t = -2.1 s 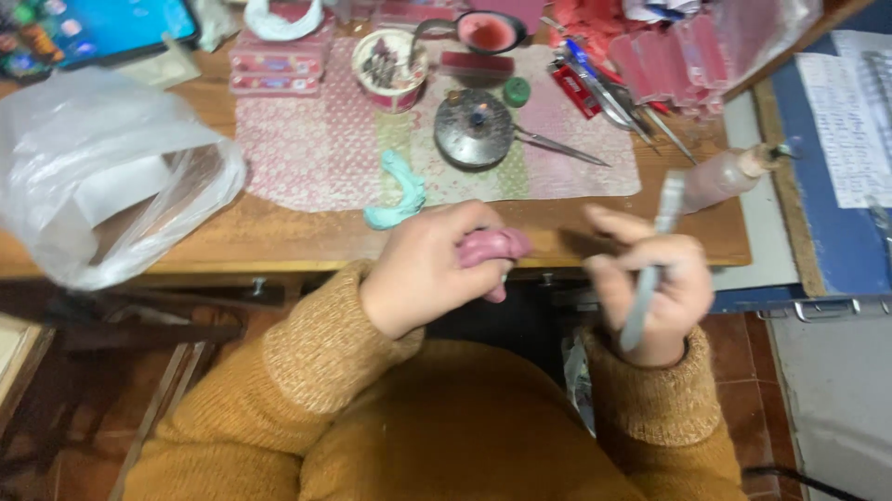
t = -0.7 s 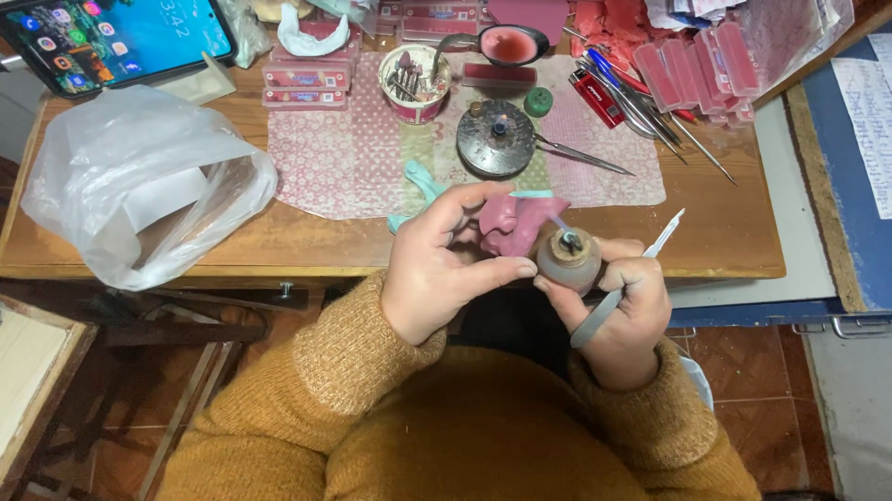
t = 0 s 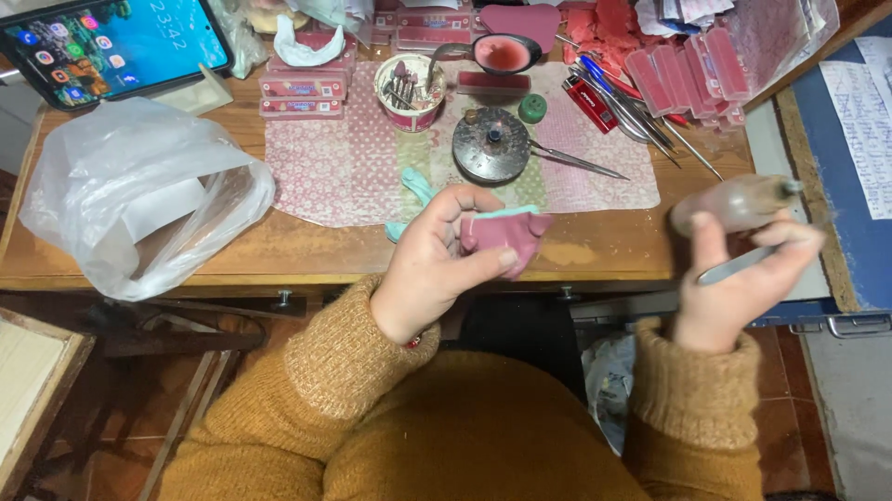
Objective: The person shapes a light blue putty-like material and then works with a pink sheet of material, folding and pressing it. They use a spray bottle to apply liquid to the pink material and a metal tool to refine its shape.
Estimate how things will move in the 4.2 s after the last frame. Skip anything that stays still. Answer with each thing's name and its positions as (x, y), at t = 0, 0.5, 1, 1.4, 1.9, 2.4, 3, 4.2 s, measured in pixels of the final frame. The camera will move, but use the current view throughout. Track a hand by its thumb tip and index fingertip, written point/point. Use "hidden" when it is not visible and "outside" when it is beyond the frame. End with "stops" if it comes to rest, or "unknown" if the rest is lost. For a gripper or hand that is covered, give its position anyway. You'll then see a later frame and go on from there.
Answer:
pink wax sheet on light blue dental cast: (505, 237) (511, 253) (521, 267) (518, 262) (514, 259) (511, 259) (516, 274) (498, 311)
metal scalpel: (746, 260) (696, 265) (632, 271) (571, 331) (556, 333) (563, 334) (601, 325) (615, 316)
left hand: (508, 256)/(499, 212) (510, 247)/(525, 229) (522, 257)/(517, 237) (520, 255)/(514, 238) (519, 257)/(512, 242) (515, 255)/(507, 241) (517, 267)/(514, 249) (503, 298)/(524, 286)
right hand: (698, 228)/(754, 247) (797, 251)/(826, 239) (658, 271)/(617, 230) (540, 289)/(559, 290) (525, 282)/(539, 290) (524, 286)/(548, 292) (541, 291)/(573, 295) (568, 320)/(591, 310)

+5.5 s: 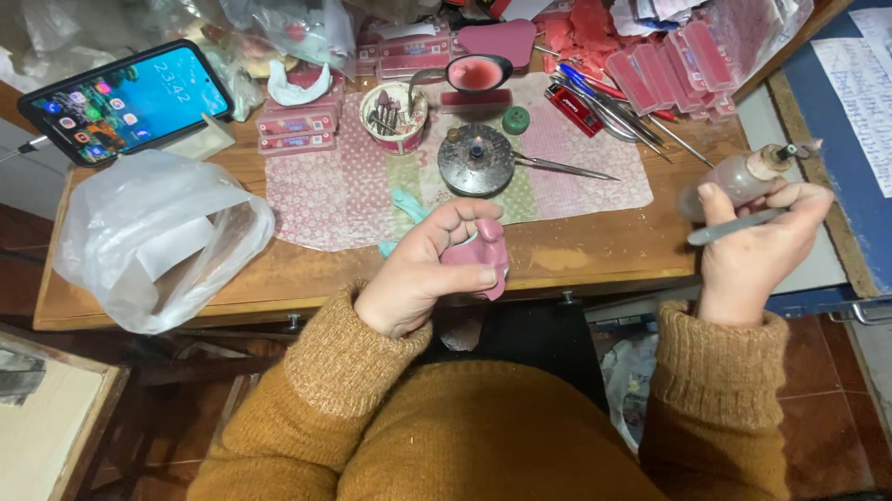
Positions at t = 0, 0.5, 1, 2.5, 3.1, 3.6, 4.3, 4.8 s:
pink wax sheet on light blue dental cast: (477, 259) (477, 253) (477, 254) (494, 281) (493, 285) (492, 290) stops
metal scalpel: (750, 220) (593, 314) (625, 306) (620, 319) (618, 324) (613, 316) (610, 324) (630, 315)
plastic squeeze torch bottle: (734, 182) (540, 281) (583, 259) (726, 183) stops
left hand: (492, 274)/(495, 226) (485, 276)/(493, 213) (483, 276)/(497, 216) (502, 293)/(519, 248) (505, 306)/(521, 257) (502, 306)/(518, 259) (489, 295)/(513, 266) (486, 284)/(510, 256)
right hand: (705, 198)/(769, 202) (532, 320)/(583, 295) (563, 287)/(620, 275) (557, 302)/(580, 296) (553, 308)/(585, 305) (560, 305)/(589, 300) (558, 314)/(591, 311) (569, 293)/(601, 290)

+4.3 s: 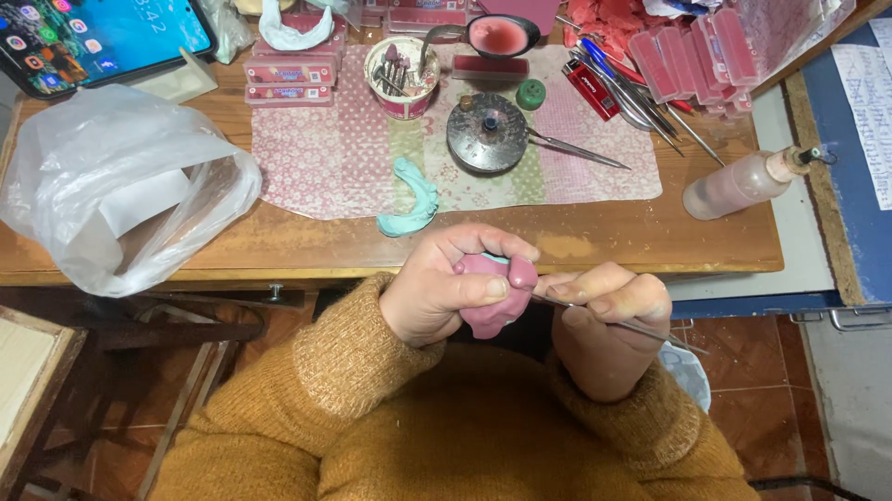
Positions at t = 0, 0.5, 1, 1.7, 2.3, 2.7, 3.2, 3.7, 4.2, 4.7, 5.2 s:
pink wax sheet on light blue dental cast: (495, 289) (493, 282) (495, 258) (489, 273) (516, 266) (492, 244) (502, 231) (501, 213) (515, 214) stops
metal scalpel: (620, 323) (644, 316) (604, 290) (765, 353) (813, 335) (764, 227) (712, 287) (604, 300) (594, 303) (605, 304) (612, 307)
plastic squeeze torch bottle: (742, 184) (742, 184) (742, 184) (742, 184) (742, 184) (745, 181) (698, 229) (562, 259) (551, 258) (565, 257) (573, 260)
left hand: (497, 285)/(522, 255) (494, 273)/(519, 244) (512, 263)/(520, 225) (506, 279)/(513, 251) (535, 282)/(529, 255) (513, 257)/(505, 229) (504, 246)/(503, 203) (482, 238)/(502, 183) (496, 243)/(512, 189) stops
right hand: (565, 308)/(602, 308) (580, 288)/(614, 288) (541, 268)/(588, 270) (695, 333)/(745, 338) (790, 276)/(807, 315) (722, 199)/(780, 211) (674, 243)/(732, 255) (541, 288)/(605, 275) (530, 284)/(586, 280) (544, 279)/(593, 277) (551, 279)/(601, 281)

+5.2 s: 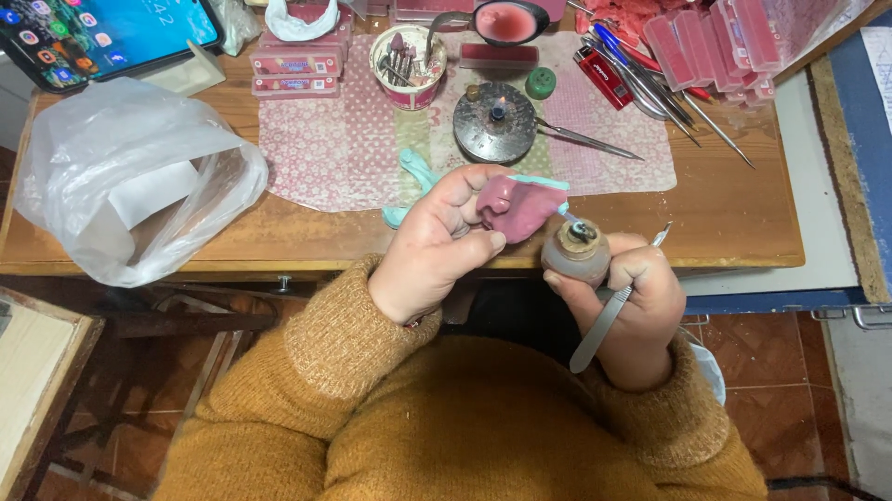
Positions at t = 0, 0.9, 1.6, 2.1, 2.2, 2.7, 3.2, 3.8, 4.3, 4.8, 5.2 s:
pink wax sheet on light blue dental cast: (520, 206) (519, 218) (513, 246) (519, 254) (517, 253) (516, 253) (518, 254) (525, 248) (524, 245) (519, 247) (517, 248)
metal scalpel: (616, 302) (668, 300) (827, 301) (615, 285) (622, 299) (598, 310) (592, 310) (606, 304) (605, 304) stops
plastic squeeze torch bottle: (576, 253) (639, 233) (749, 183) stops
left hand: (494, 240)/(512, 178) (496, 243)/(521, 195) (516, 255)/(516, 192) (526, 259)/(510, 190) (526, 258)/(509, 191) (528, 261)/(512, 201) (528, 260)/(511, 202) (514, 249)/(504, 200) (515, 251)/(501, 208) (514, 254)/(494, 213) (512, 256)/(492, 214)
right hand: (554, 272)/(604, 275) (614, 255)/(675, 269) (854, 311)/(834, 245) (590, 274)/(602, 242) (580, 277)/(594, 250) (561, 279)/(590, 274) (557, 273)/(581, 276) (565, 265)/(596, 268) (565, 267)/(593, 273) (563, 268)/(588, 277) (561, 269)/(586, 279)

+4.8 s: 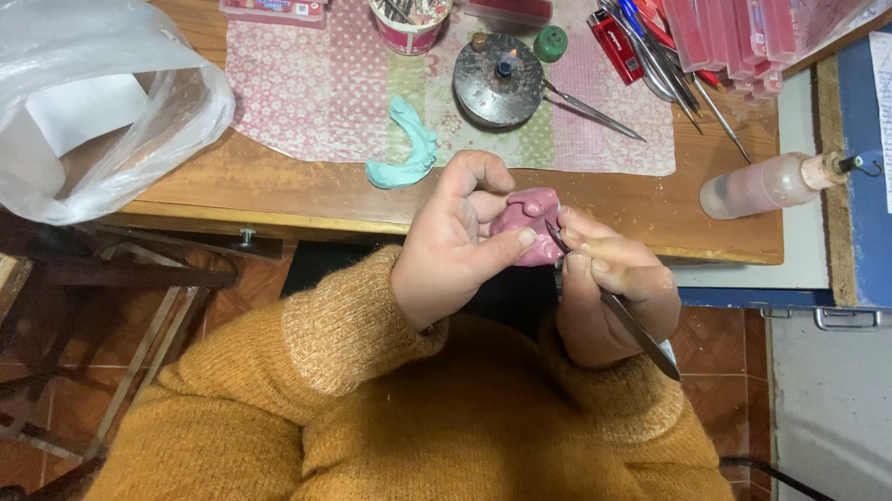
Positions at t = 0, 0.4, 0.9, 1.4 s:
pink wax sheet on light blue dental cast: (530, 227) (527, 227) (522, 224) (510, 216)
metal scalpel: (613, 302) (609, 301) (606, 300) (593, 296)
right hand: (575, 255)/(604, 269) (572, 256)/(602, 271) (569, 256)/(596, 271) (544, 251)/(573, 268)

